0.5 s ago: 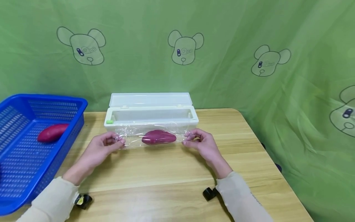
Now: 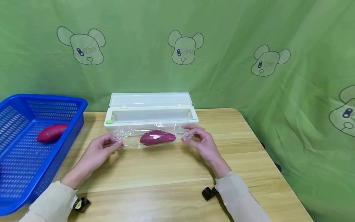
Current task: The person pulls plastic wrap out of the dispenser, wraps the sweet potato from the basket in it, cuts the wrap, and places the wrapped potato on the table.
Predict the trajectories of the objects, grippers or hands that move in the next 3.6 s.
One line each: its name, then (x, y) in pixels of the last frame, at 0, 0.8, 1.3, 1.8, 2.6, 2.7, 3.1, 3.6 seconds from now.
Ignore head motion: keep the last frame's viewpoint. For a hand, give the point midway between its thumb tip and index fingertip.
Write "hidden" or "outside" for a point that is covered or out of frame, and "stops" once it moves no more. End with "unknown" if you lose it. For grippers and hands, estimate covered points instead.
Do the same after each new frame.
purple sweet potato: (157, 138) (156, 137) (156, 136) (154, 133) (156, 135) (156, 135) (155, 135) (145, 136)
left hand: (132, 142) (132, 141) (131, 141) (129, 136) (130, 136) (130, 136) (127, 133) (120, 124)
right hand: (193, 138) (193, 137) (193, 134) (192, 129) stops

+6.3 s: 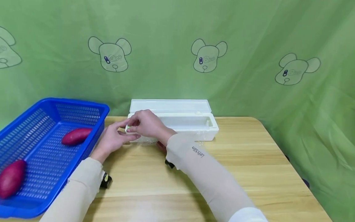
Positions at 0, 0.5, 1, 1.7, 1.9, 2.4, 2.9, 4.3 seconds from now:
purple sweet potato: (161, 146) (161, 146) (161, 146) (161, 146) (161, 146) (161, 146) (161, 146) (176, 148)
clear plastic wrap sheet: (148, 142) (148, 142) (148, 142) (148, 142) (148, 142) (148, 142) (171, 145) (176, 147)
green slide cutter: (128, 129) (135, 128) (167, 129) (181, 127) (201, 127) (214, 126) stops
left hand: (146, 127) (146, 127) (146, 128) (146, 129) (146, 129) (146, 127) (143, 140) (171, 141)
right hand: (138, 129) (145, 128) (171, 128) (190, 127) (208, 126) (223, 129) (212, 141) (202, 149)

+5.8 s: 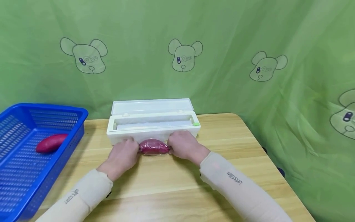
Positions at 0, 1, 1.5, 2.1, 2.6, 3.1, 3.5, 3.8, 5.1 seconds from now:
purple sweet potato: (154, 147) (152, 150) (152, 151) (153, 149) (154, 149) (185, 156) (238, 173) (248, 175) hidden
clear plastic wrap sheet: (154, 147) (152, 150) (151, 151) (153, 149) (154, 150) (186, 156) (238, 173) (247, 175) (222, 165)
left hand: (146, 153) (146, 155) (144, 155) (148, 151) (149, 150) (182, 155) (232, 165) (240, 166) (146, 123)
right hand: (179, 150) (180, 149) (182, 148) (180, 150) (175, 151) (205, 159) (258, 179) (269, 182) (186, 122)

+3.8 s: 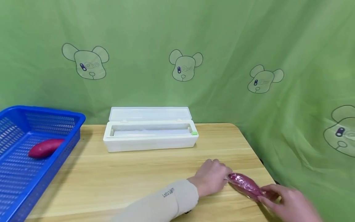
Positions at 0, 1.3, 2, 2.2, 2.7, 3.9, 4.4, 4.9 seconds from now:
purple sweet potato: (245, 186) hidden hidden hidden hidden hidden hidden (233, 179)
clear plastic wrap sheet: (245, 186) (220, 175) stops
clear plastic wrap sheet: hidden (154, 132) (155, 130) (156, 130) (155, 127) (151, 120) (151, 111) (151, 106)
left hand: (237, 176) (144, 129) (145, 125) (145, 122) (145, 119) (132, 114) (127, 99) (125, 93)
right hand: (265, 193) (184, 129) (184, 132) (184, 132) (189, 128) (190, 119) (193, 104) (194, 99)

